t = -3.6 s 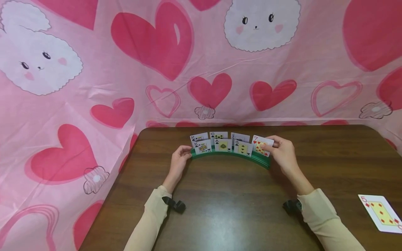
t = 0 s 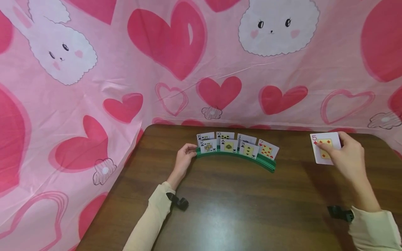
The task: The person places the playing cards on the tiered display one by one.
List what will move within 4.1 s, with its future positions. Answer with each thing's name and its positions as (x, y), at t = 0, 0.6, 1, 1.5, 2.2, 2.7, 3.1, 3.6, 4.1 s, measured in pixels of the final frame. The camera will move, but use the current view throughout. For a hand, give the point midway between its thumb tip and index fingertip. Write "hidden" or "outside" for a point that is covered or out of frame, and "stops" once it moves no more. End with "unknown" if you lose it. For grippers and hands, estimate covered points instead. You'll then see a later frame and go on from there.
five of diamonds playing card: (327, 149) (315, 147) (310, 144) (304, 145) (285, 152) (278, 156) (275, 156) (274, 157) (271, 157)
right hand: (328, 142) (319, 140) (313, 137) (307, 138) (287, 145) (278, 149) (277, 150) (275, 153) (272, 153)

